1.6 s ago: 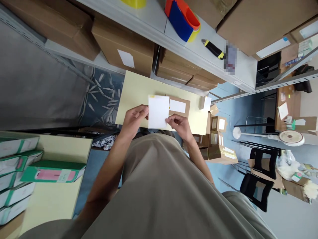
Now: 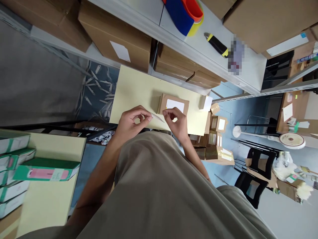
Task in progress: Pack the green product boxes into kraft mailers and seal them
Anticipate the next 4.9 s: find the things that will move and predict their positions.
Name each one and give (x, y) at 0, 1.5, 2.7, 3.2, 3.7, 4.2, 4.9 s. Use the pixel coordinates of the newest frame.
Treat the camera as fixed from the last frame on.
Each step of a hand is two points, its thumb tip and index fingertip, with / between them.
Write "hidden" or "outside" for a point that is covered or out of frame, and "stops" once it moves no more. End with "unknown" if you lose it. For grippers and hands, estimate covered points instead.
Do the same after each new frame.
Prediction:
white adhesive label: (158, 118) (172, 112) (190, 107) (189, 109) (186, 118) (173, 122) (179, 119)
right hand: (162, 112)/(161, 115) (181, 115)/(180, 121) (195, 115)/(193, 117) (184, 122)/(182, 122) (194, 111)/(192, 113) (184, 128)/(182, 130) (189, 123)/(189, 125)

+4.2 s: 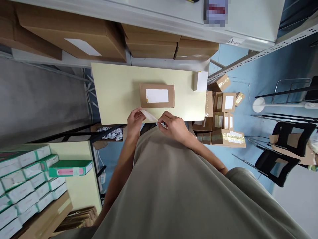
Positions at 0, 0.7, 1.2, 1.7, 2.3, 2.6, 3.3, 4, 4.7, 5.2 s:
white adhesive label: (150, 116) (155, 113) (158, 101) (157, 96) (156, 96) (157, 96) (156, 96) (156, 96) (156, 96) (155, 94)
left hand: (147, 112)/(142, 108) (148, 106)/(146, 106) (147, 100)/(146, 102) (146, 95)/(146, 96) (146, 95)/(146, 96) (146, 95)/(146, 96) (147, 95)/(145, 96) (146, 93)/(142, 93) (142, 94)/(143, 93) (157, 107)/(157, 94)
right hand: (160, 122)/(159, 124) (164, 115)/(163, 118) (167, 97)/(170, 103) (166, 94)/(168, 98) (166, 94)/(168, 97) (166, 94)/(167, 97) (166, 95)/(168, 95) (146, 104)/(149, 92) (148, 109)/(149, 97) (157, 100)/(159, 90)

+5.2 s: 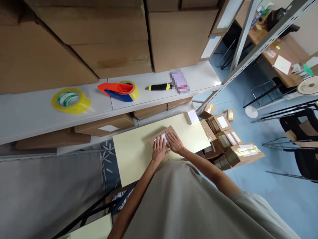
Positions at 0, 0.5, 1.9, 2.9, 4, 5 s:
small taped kraft mailer box: (163, 138) (163, 138) (163, 138) (161, 145) (215, 151) (278, 190)
left hand: (168, 149)/(165, 138) (164, 152)/(162, 140) (162, 148)/(159, 138) (157, 156)/(151, 148) (206, 150)/(201, 142) (271, 190)/(268, 186)
right hand: (166, 143)/(165, 134) (166, 142)/(164, 132) (167, 146)/(163, 138) (176, 144)/(174, 140) (228, 157)/(224, 154) (281, 181)/(277, 184)

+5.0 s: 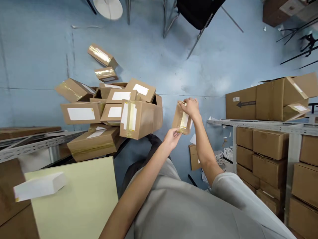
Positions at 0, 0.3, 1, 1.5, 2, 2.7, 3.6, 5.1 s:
small taped kraft mailer box: (183, 118) (180, 111) (149, 106) hidden hidden hidden hidden hidden
left hand: (179, 129)/(176, 126) (184, 124)/(180, 121) (136, 144)/(141, 138) (75, 234)/outside outside outside outside outside
right hand: (180, 102)/(183, 103) (174, 99)/(176, 97) (148, 98)/(152, 96) (18, 230)/(30, 201) outside outside outside outside

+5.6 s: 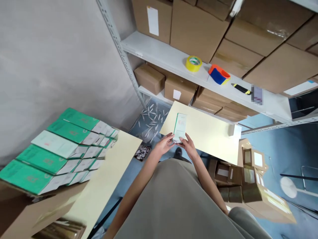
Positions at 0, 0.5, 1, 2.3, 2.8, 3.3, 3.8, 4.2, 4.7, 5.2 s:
green product box with pink picture: (180, 127) (199, 118) (207, 116) (177, 128) (184, 123) (204, 121) (207, 117) (211, 119) stops
left hand: (175, 135)/(173, 134) (199, 127)/(195, 124) (209, 127)/(202, 118) (186, 141)/(175, 140) (192, 137)/(177, 132) (196, 130)/(199, 131) (208, 131)/(200, 123) (208, 127)/(201, 126) (211, 131)/(201, 124) (211, 131)/(203, 127)
right hand: (180, 137)/(182, 131) (204, 127)/(201, 122) (206, 122)/(211, 116) (182, 131)/(181, 117) (190, 126)/(191, 114) (219, 116)/(213, 109) (214, 115)/(217, 108) (220, 114)/(219, 107) (220, 112)/(221, 108) (220, 113)/(217, 107)

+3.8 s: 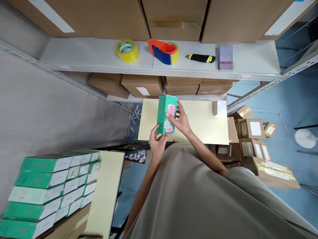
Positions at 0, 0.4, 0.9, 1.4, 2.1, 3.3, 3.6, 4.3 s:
green product box with pink picture: (167, 115) (173, 115) (174, 114) (174, 116) (172, 116) (170, 114) (172, 115) (160, 129)
left hand: (168, 133)/(160, 125) (166, 130)/(165, 126) (174, 131)/(163, 125) (174, 131)/(168, 127) unknown
right hand: (166, 114)/(176, 98) (174, 109)/(179, 96) (176, 106)/(184, 95) (176, 107)/(178, 97) (181, 105)/(179, 99) (182, 100)/(178, 101) (184, 103)/(184, 102) (166, 146)/(161, 148)

